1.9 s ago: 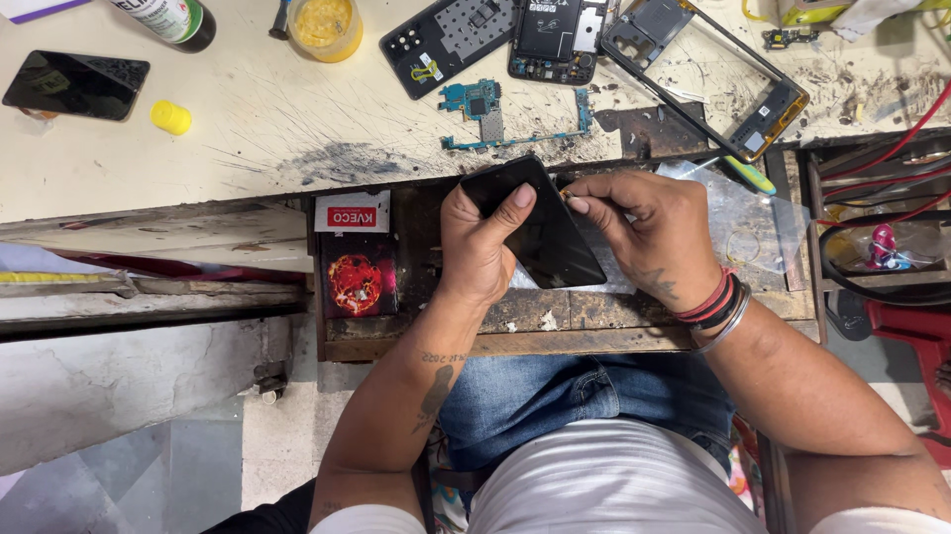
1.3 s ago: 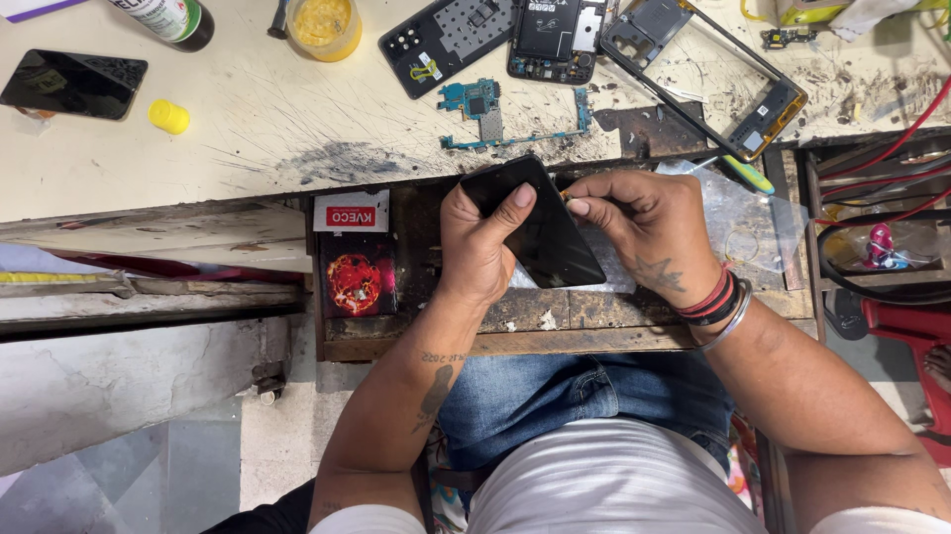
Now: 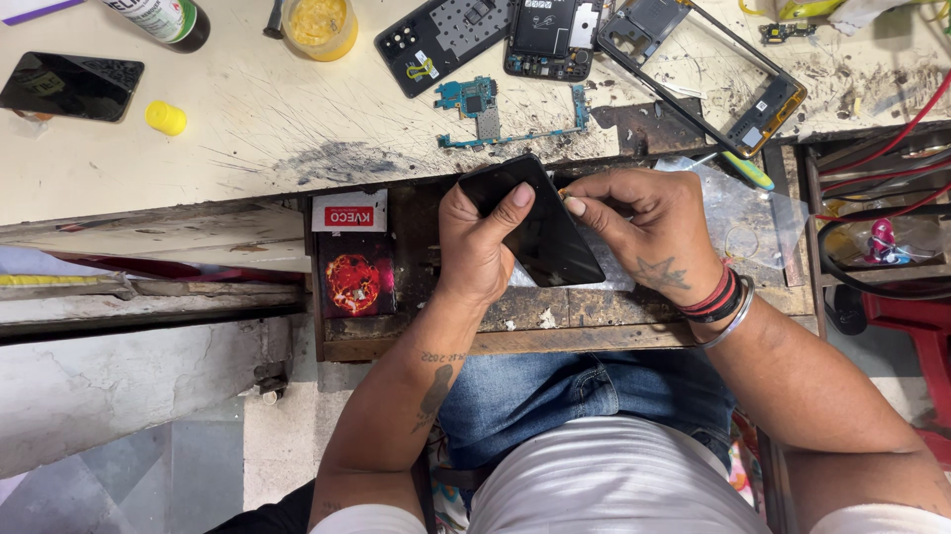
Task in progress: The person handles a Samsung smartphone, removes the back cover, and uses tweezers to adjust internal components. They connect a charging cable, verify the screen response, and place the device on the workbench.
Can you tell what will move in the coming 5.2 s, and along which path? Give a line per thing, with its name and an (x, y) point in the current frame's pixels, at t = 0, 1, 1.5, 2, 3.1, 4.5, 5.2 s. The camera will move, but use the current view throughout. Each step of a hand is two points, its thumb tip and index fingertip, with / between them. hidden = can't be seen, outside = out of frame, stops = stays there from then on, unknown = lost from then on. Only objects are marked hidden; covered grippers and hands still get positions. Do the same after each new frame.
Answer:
black Samsung smartphone: (538, 224) (538, 223) (538, 221) (538, 220) (538, 220) (540, 226) (545, 181)
left hand: (526, 192)/(522, 177) (528, 191)/(523, 176) (527, 189)/(523, 174) (526, 188)/(522, 173) (527, 185)/(523, 171) (530, 192)/(525, 177) (526, 151)/(518, 131)
right hand: (572, 203)/(574, 195) (573, 201)/(575, 193) (574, 201)/(576, 193) (574, 200)/(576, 193) (574, 198)/(576, 191) (574, 205)/(576, 197) (584, 196)/(578, 170)

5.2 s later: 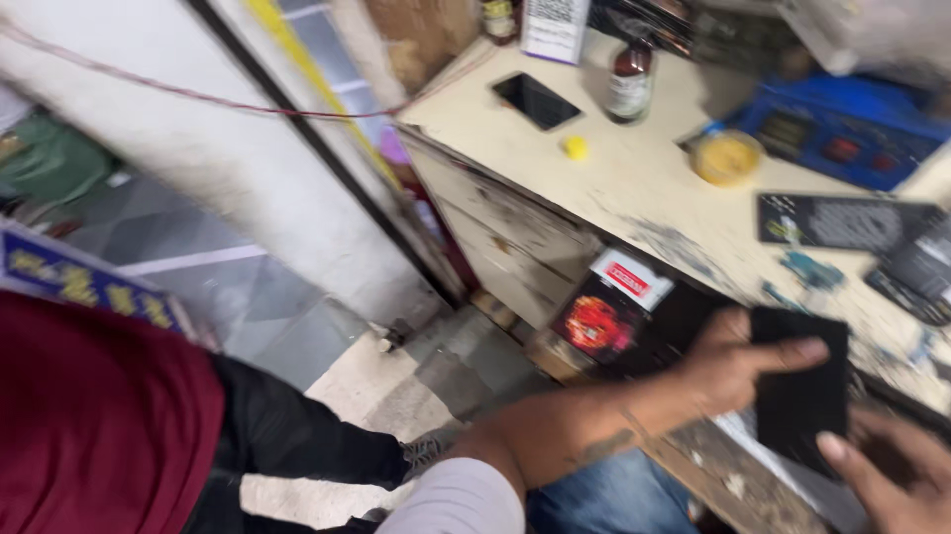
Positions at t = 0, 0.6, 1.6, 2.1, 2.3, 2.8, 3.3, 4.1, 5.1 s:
black Samsung smartphone: (799, 389) (808, 350) (828, 390) (831, 394) (833, 391) (834, 383) (834, 381) (838, 391) outside
left hand: (814, 354)/(816, 333) (819, 345)/(816, 308) (811, 408)/(848, 396) (821, 413)/(859, 366) (835, 433)/(862, 366) (827, 422)/(846, 341) (828, 424)/(847, 348) (828, 427)/(850, 355) outside/(702, 510)
right hand: (825, 430)/(833, 405) (780, 373)/(794, 359) (841, 442)/(870, 424) (835, 448)/(871, 429) (838, 446)/(868, 431) outside outside outside outside

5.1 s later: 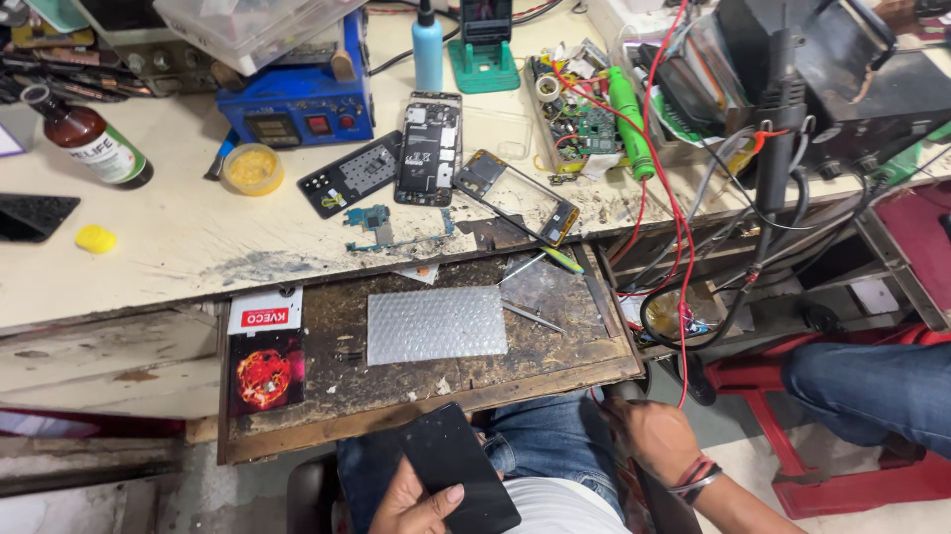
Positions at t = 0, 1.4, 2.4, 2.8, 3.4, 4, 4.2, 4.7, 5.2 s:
black Samsung smartphone: (458, 472) (399, 378) (429, 350) (426, 352) (419, 354) (381, 355) (379, 356) (384, 359) (415, 362)
red charging cable with white plug: (684, 334) (731, 352) (634, 338) (624, 345) (630, 345) (656, 367) (654, 364) (652, 364) (619, 358)
left hand: (460, 492)/(448, 426) (404, 397)/(373, 338) (425, 360)/(400, 310) (415, 361)/(396, 314) (415, 366)/(393, 322) (385, 369)/(369, 323) (383, 372)/(357, 328) (391, 371)/(373, 323) (408, 374)/(379, 330)
right hand: (610, 420)/(616, 412) (564, 443)/(557, 420) (545, 401)/(540, 383) (532, 414)/(529, 392) (531, 417)/(523, 395) (514, 421)/(506, 403) (510, 423)/(502, 403) (518, 418)/(512, 401) (525, 418)/(520, 397)

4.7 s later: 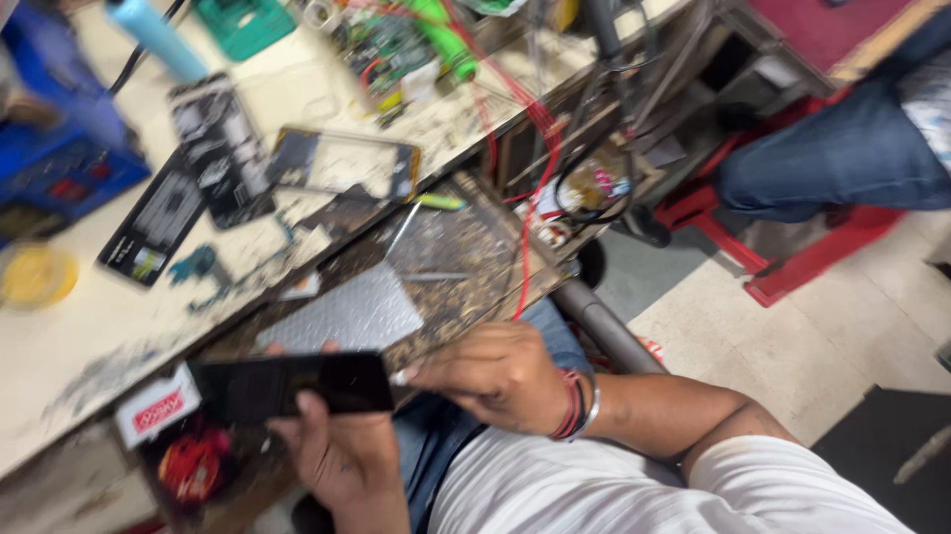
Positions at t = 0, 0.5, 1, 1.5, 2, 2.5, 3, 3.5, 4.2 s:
black Samsung smartphone: (294, 386) (326, 373) (324, 375) (323, 379) (319, 387) (274, 384) (273, 327) (306, 300) (307, 291)
red charging cable with white plug: (525, 282) (520, 281) (517, 285) (519, 286) (519, 288) (529, 271) (463, 331) stops
left hand: (304, 396)/(268, 356) (322, 389)/(275, 361) (320, 394)/(275, 365) (321, 394)/(267, 368) (327, 398)/(269, 374) (306, 388)/(233, 367) (303, 339)/(225, 300) (333, 318)/(263, 284) (333, 307)/(275, 273)
right hand: (436, 384)/(417, 377) (446, 380)/(427, 367) (438, 389)/(419, 373) (440, 387)/(417, 372) (441, 387)/(414, 379) (437, 366)/(428, 333) (444, 274)/(436, 258) (461, 249)/(453, 241) (460, 243)/(457, 236)

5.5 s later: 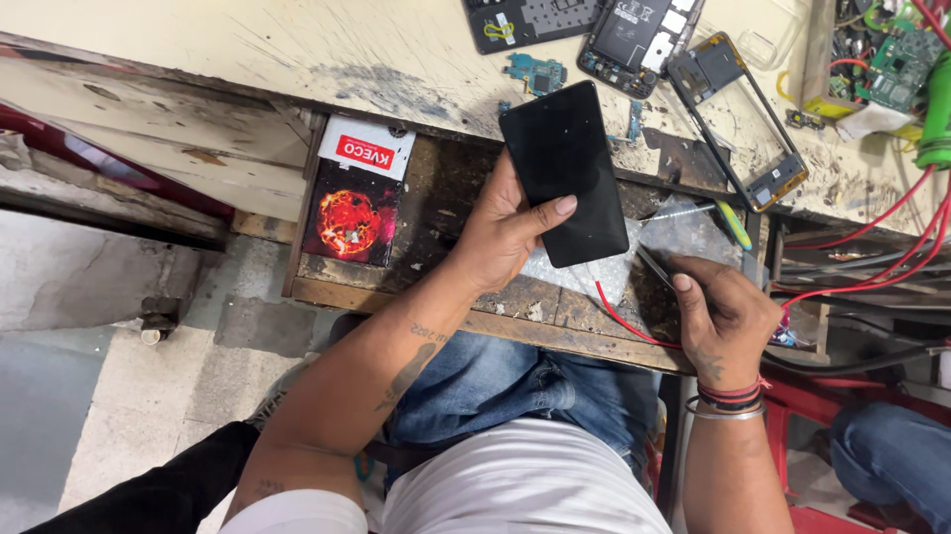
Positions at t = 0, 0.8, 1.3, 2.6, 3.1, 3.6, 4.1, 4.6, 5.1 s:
black Samsung smartphone: (565, 174) (577, 169) (571, 160) (574, 166) (510, 131) (566, 171) (599, 204) (605, 228) (608, 237)
red charging cable with white plug: (642, 335) (642, 335) (739, 327) (755, 319) (761, 332) (681, 409) (646, 421) stops
left hand: (571, 204)/(553, 129) (580, 196)/(567, 126) (571, 185)/(559, 115) (575, 189)/(563, 117) (516, 161)/(493, 87) (565, 196)/(557, 124) (596, 226)/(600, 166) (622, 260)/(618, 133) (541, 273)/(550, 152)
right hand: (680, 269)/(683, 261) (681, 264)/(681, 259) (601, 266)/(615, 249) (606, 259)/(616, 245) (615, 288)/(628, 274) (727, 397)/(695, 329) (609, 249)/(626, 215) (628, 254)/(652, 229) (670, 271)/(661, 240)

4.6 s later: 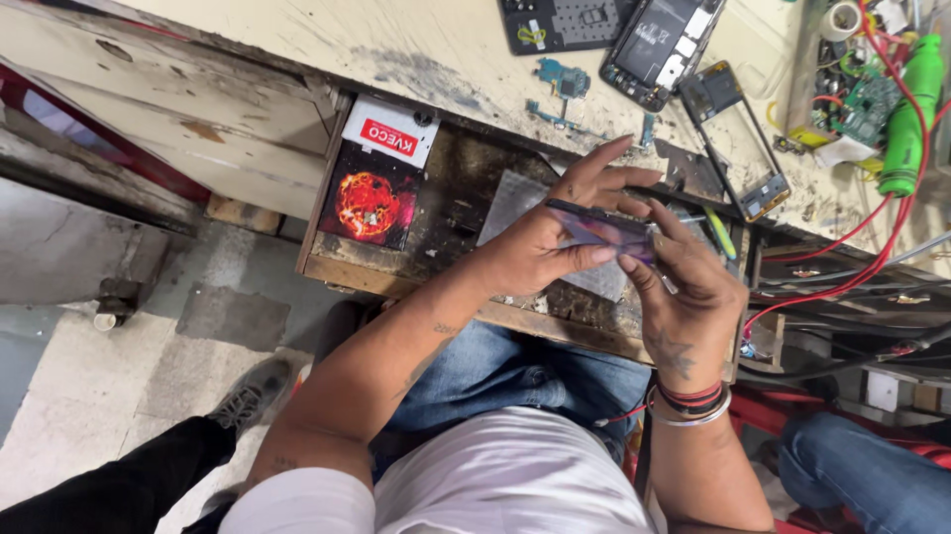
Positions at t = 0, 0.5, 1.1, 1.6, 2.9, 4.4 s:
black Samsung smartphone: (602, 231) (601, 242) (564, 246) (560, 241) (557, 249) (549, 239)
left hand: (618, 261)/(621, 145) (535, 273)/(556, 158) (511, 286)/(528, 172) (509, 277)/(524, 175) (504, 280)/(520, 189) (505, 274)/(518, 175)
right hand: (620, 258)/(643, 236) (655, 277)/(650, 247) (585, 287)/(584, 257) (584, 288)/(555, 265) (629, 289)/(631, 283) (553, 183)/(568, 176)

